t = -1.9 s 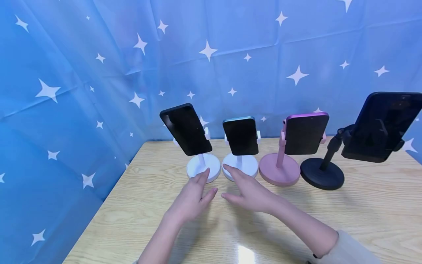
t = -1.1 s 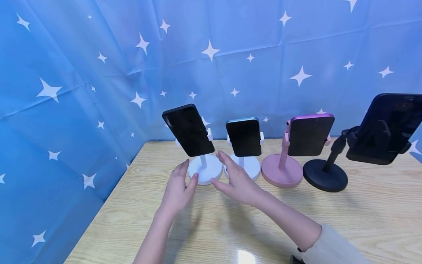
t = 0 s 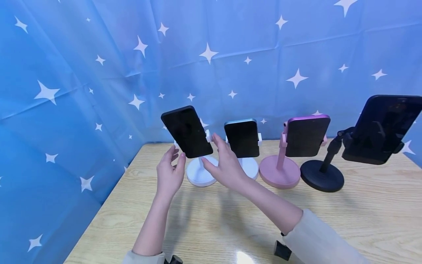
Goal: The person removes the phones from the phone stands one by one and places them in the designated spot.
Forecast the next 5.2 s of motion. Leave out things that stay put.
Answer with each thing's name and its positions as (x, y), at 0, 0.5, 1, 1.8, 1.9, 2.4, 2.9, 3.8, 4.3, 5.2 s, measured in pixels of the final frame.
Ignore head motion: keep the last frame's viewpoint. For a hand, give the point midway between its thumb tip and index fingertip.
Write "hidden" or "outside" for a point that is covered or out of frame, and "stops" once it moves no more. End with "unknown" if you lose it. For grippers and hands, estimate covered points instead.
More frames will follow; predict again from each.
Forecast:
black smartphone: (187, 131) (187, 131) (187, 132) (189, 133) (189, 134) (188, 138) (190, 140) (195, 148) (206, 155) (246, 167)
white phone stand: (200, 161) (200, 161) (201, 162) (200, 163) (201, 163) (201, 165) (201, 168) (205, 182) (212, 190) (243, 203)
left hand: (184, 150) (183, 143) (186, 142) (187, 144) (187, 144) (187, 147) (186, 150) (189, 158) (199, 165) (235, 178)
right hand: (213, 147) (209, 137) (210, 133) (211, 137) (212, 137) (211, 142) (214, 144) (222, 154) (234, 161) (275, 177)

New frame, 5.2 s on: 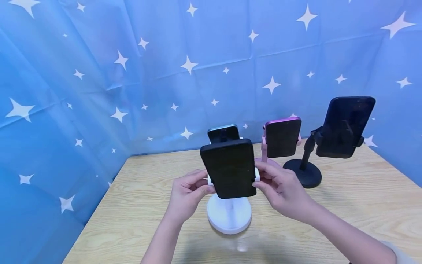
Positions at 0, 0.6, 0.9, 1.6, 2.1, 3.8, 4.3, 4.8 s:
black smartphone: (230, 169) (251, 170) (257, 173) (263, 182) (263, 182) (251, 181) stops
white phone stand: (229, 204) (247, 205) (252, 207) (254, 211) (254, 211) (245, 216) stops
left hand: (221, 180) (239, 181) (246, 184) (250, 191) (250, 193) (256, 182) stops
right hand: (256, 176) (277, 177) (283, 178) (289, 185) (289, 186) (242, 175) (246, 174) (246, 173)

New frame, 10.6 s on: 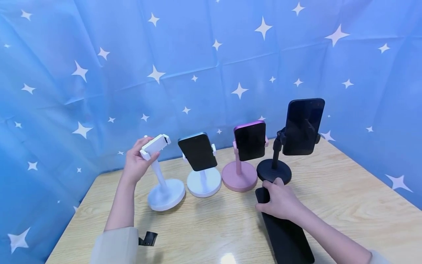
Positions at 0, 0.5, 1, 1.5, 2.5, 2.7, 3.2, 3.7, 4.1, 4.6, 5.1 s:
left hand: (162, 146) (166, 148) (162, 151) (157, 154) (154, 154) (154, 154) (153, 154) (154, 153) (154, 153) (154, 153) (163, 164)

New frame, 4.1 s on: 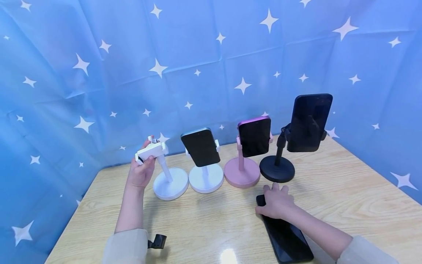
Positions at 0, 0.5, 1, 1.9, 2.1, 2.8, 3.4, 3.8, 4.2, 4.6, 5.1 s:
light blue smartphone: (201, 147) (201, 147) (201, 147) (201, 147) (201, 147) (201, 147) (201, 147) (201, 147) (201, 149) (199, 152) (209, 165)
white phone stand: (205, 171) (205, 171) (205, 171) (205, 171) (205, 171) (205, 171) (206, 170) (205, 171) (206, 172) (207, 176) (213, 191)
left hand: (156, 149) (157, 149) (166, 160) (199, 169) (196, 164) (197, 151) (198, 150) (196, 150) (196, 150) (194, 155) (203, 169)
right hand: (268, 200) (267, 202) (266, 203) (235, 180) (230, 167) (225, 145) (220, 143) (220, 145) (220, 146) (220, 151) (232, 163)

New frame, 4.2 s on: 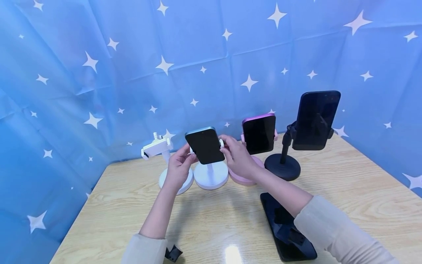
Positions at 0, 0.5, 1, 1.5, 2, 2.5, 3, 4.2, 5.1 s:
light blue smartphone: (205, 146) (203, 149) (212, 163) (227, 176) (231, 185) (232, 188) (231, 189) (225, 190) (216, 186)
white phone stand: (210, 169) (210, 174) (216, 188) (226, 203) (228, 210) (229, 211) (229, 212) (226, 209) (215, 216)
left hand: (200, 147) (198, 152) (206, 166) (219, 181) (223, 189) (223, 192) (223, 195) (228, 186) (231, 183)
right hand: (225, 144) (224, 148) (236, 161) (249, 174) (254, 183) (255, 186) (255, 187) (213, 186) (214, 176)

